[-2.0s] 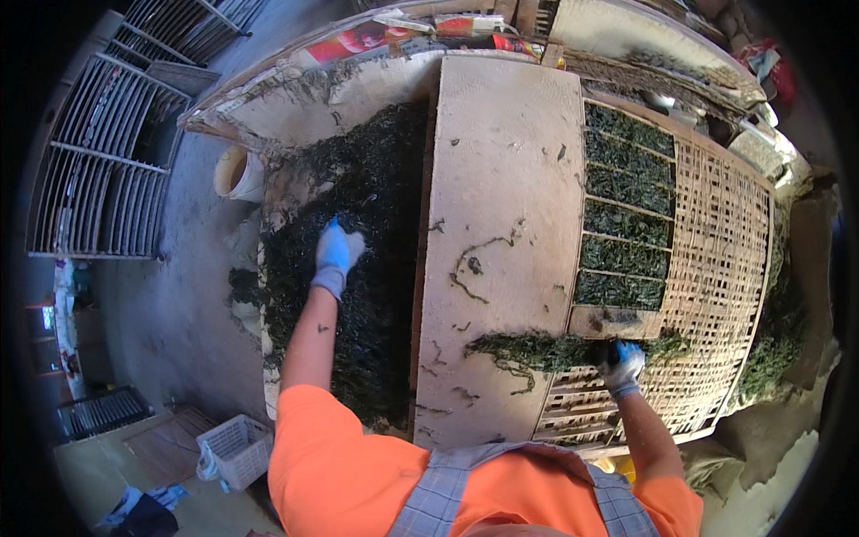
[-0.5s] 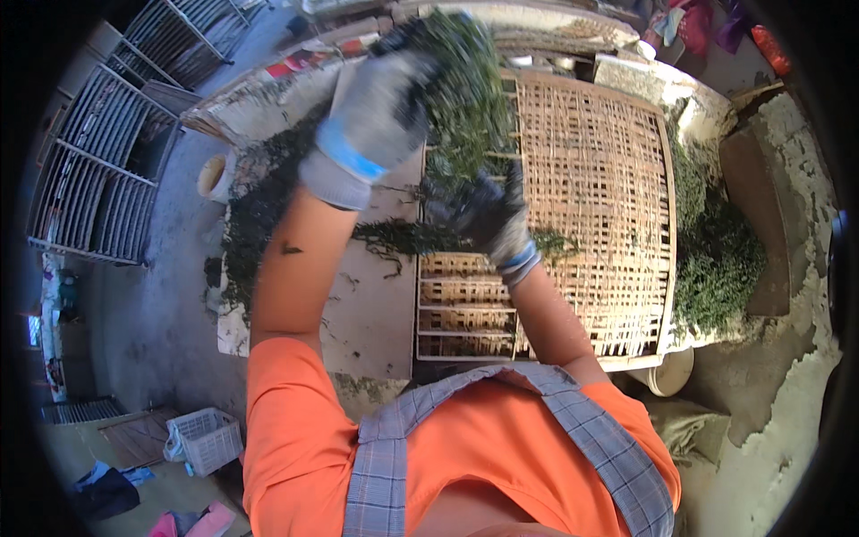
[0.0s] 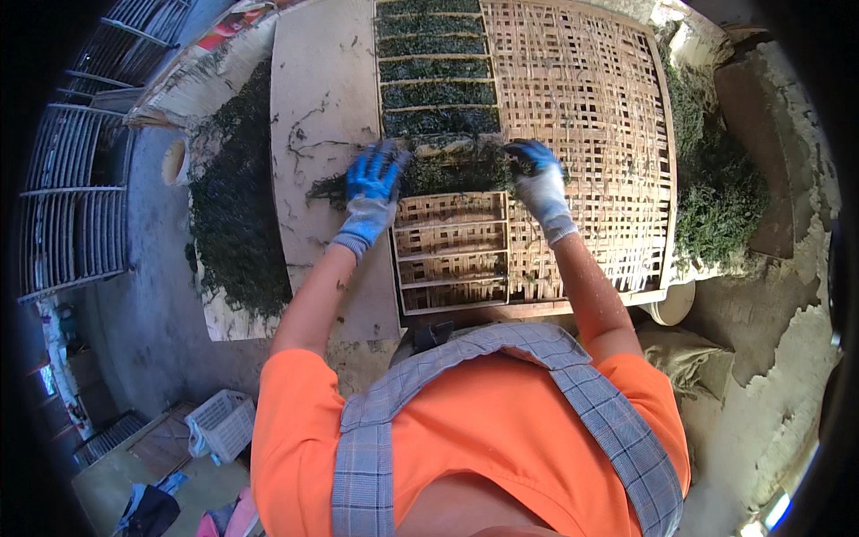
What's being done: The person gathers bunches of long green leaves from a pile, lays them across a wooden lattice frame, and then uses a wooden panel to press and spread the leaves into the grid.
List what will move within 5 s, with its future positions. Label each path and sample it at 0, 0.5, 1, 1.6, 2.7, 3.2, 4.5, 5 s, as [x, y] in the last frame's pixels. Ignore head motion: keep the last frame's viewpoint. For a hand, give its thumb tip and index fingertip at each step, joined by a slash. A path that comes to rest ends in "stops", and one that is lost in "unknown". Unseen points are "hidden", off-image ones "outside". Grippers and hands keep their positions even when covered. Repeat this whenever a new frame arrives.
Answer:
bunch of long green leaves: [429, 177] [422, 179] [406, 174] [434, 178] [463, 169] [478, 173] [445, 176] [434, 178]
left hand: [389, 177]/[406, 148] [438, 215]/[436, 185] [437, 217]/[440, 187] [378, 163]/[382, 147] [423, 172]/[431, 144] [446, 207]/[455, 178] [353, 187]/[347, 176] [360, 200]/[351, 184]
right hand: [518, 163]/[515, 147] [478, 154]/[496, 141] [431, 177]/[414, 163] [442, 195]/[434, 174] [486, 179]/[480, 157] [489, 185]/[488, 163] [475, 195]/[473, 190] [421, 195]/[405, 174]

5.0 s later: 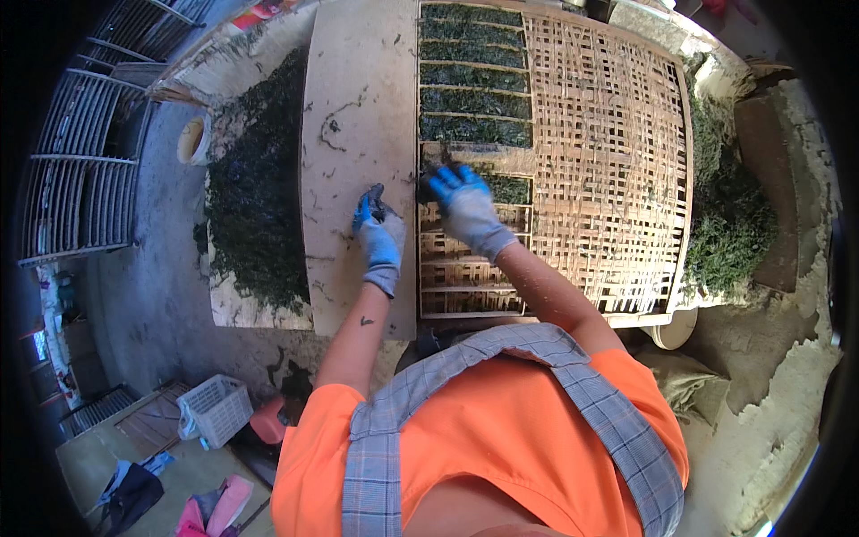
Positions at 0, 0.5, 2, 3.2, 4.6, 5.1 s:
small wooden panel: [476, 157] [475, 155] [464, 183] hidden [452, 200] [452, 200]
bunch of long green leaves: [476, 187] [465, 166] stops
bunch of long green leaves: hidden hidden hidden [235, 204] [147, 281] [154, 223]
left hand: [387, 200]/[378, 182] [423, 193]/[424, 164] [423, 195]/[424, 172] [273, 357]/[267, 353] [130, 279]/[138, 256] [155, 261]/[164, 239]
right hand: [448, 201]/[435, 179] [475, 194]/[477, 145] [476, 198]/[474, 181] [251, 234]/[248, 226] [267, 215]/[258, 191] [132, 218]/[122, 197]

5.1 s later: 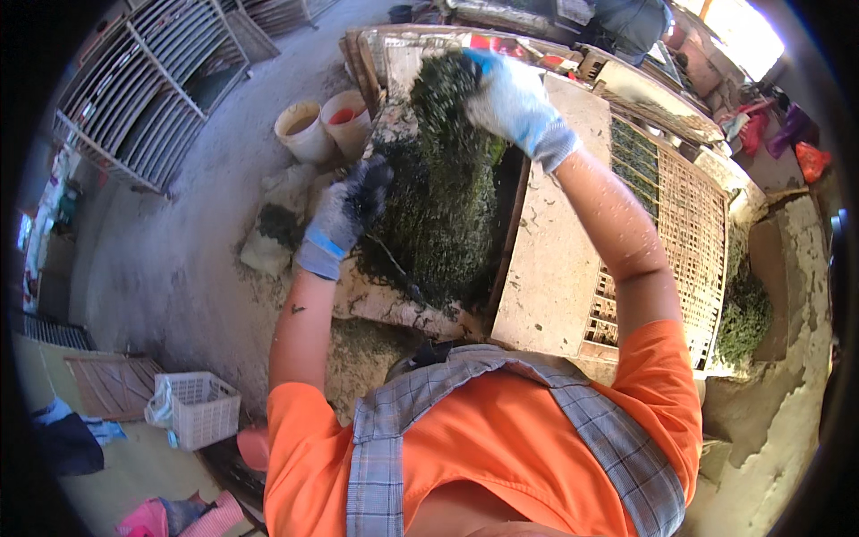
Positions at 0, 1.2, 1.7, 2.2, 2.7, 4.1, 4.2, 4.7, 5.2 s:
bunch of long green leaves: [436, 128] [400, 94] [386, 147] [436, 183] [385, 98] [439, 185] [455, 191] [640, 282] [614, 256]
left hand: [357, 170]/[377, 159] outside [349, 98]/[375, 90] [416, 169]/[438, 167] [357, 35]/[390, 44] [426, 169]/[442, 161] [436, 168]/[450, 162] [632, 294]/[634, 298] [560, 238]/[555, 231]
right hand: [465, 99]/[457, 73] [428, 237]/[415, 215] [445, 154]/[440, 143] [452, 229]/[444, 189] [416, 218]/[401, 200] [470, 226]/[461, 216] [515, 247]/[512, 235] [642, 262]/[621, 251] [624, 257]/[618, 256]

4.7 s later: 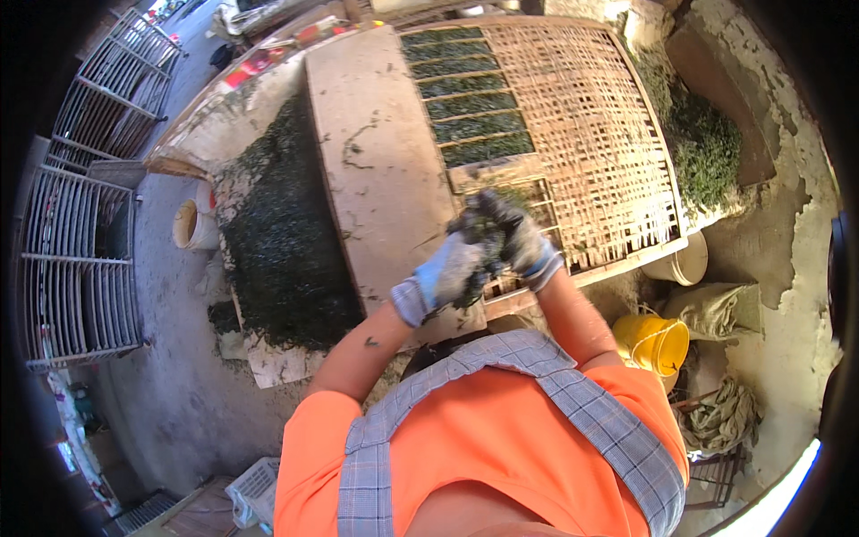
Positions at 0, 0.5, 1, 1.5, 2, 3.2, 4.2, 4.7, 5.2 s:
bunch of long green leaves: [486, 235] [483, 190] [502, 196] [505, 193] [473, 205] [505, 253] [546, 175] [546, 175] [516, 188]
bunch of long green leaves: hidden hidden hidden hidden hidden [297, 190] [194, 77] [479, 125] [502, 196]
left hand: [493, 247]/[501, 247] [397, 218]/[394, 210] [451, 206]/[437, 181] [449, 212]/[433, 182] [488, 235]/[489, 212] [308, 185]/[287, 182] [176, 87]/[184, 66] [455, 142]/[461, 103] [489, 218]/[480, 193]
right hand: [493, 194]/[460, 197] [495, 181]/[491, 181] [557, 179]/[551, 176] [541, 203]/[533, 196] [507, 199]/[514, 196] [538, 232]/[543, 225] [386, 128]/[379, 99] [479, 148]/[467, 132] [538, 203]/[529, 186]

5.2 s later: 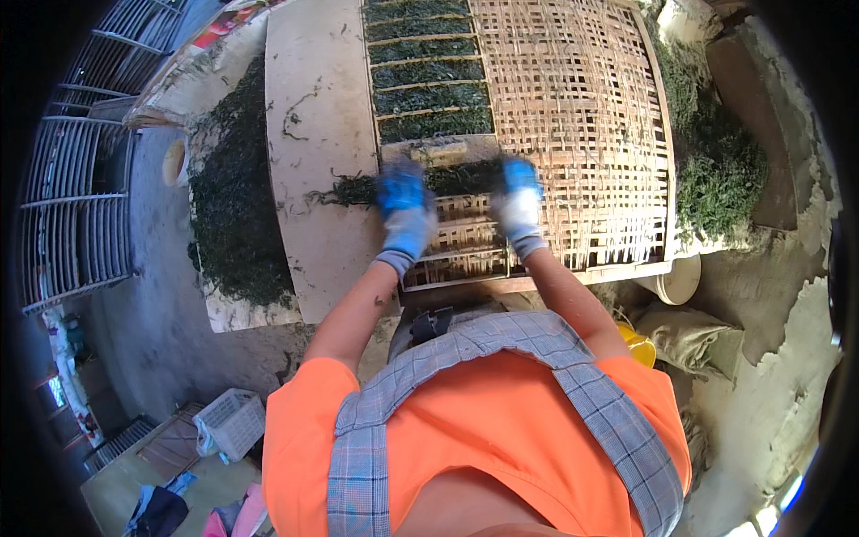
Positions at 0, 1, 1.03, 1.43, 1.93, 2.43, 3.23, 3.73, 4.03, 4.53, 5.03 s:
small wooden panel: [440, 152] [440, 152] [440, 152] [440, 152] [440, 152] [446, 149] [439, 158] [446, 185] stops
bunch of long green leaves: [443, 181] [442, 181] [441, 181] [461, 182] [459, 181] [444, 183] [444, 183] hidden hidden hidden hidden
left hand: [433, 200]/[429, 170] [361, 179]/[351, 163] [360, 179]/[349, 166] [443, 196]/[446, 171] [449, 180]/[453, 159] [399, 185]/[402, 169] [421, 207]/[418, 187] [358, 225]/[357, 216] [355, 236]/[358, 229] [272, 315]/[273, 308] [257, 343]/[258, 334]
right hand: [494, 191]/[489, 170] [459, 201]/[451, 188] [471, 192]/[464, 178] [460, 195]/[475, 172] [438, 214]/[450, 190] [476, 171]/[473, 168] [447, 166]/[442, 149] [524, 219]/[520, 204] [509, 251]/[514, 249] [275, 273]/[256, 240] [223, 223]/[220, 208]

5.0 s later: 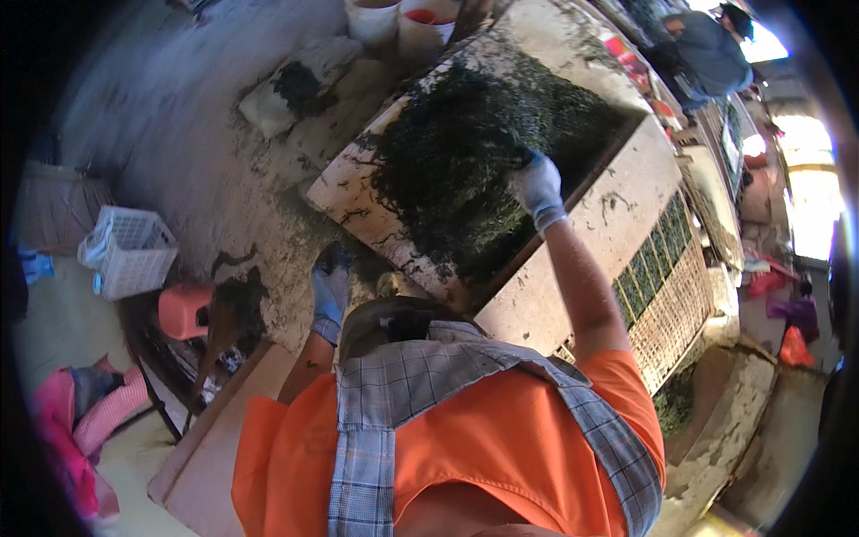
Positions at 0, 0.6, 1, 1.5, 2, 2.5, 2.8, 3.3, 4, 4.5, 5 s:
bunch of long green leaves: [503, 150] [642, 76] [574, 120] [544, 92] [523, 80] [497, 35] [528, 69] [483, 8] [482, 35] [505, 107] [527, 230]
left hand: [328, 254]/[334, 244] [546, 172]/[550, 133] [430, 156]/[431, 146] [530, 126]/[539, 124] [563, 23]/[577, 44] outside outside outside outside [537, 62]/[553, 81] [560, 216]/[565, 216]
right hand: [506, 168]/[510, 152] [718, 13]/[712, 20] [611, 63]/[609, 61] [585, 42]/[590, 24] [487, 135]/[491, 109] [487, 196]/[481, 188] [586, 85]/[581, 84] [454, 149]/[452, 144] [474, 166]/[471, 148] [547, 66]/[545, 69] [548, 267]/[554, 244]

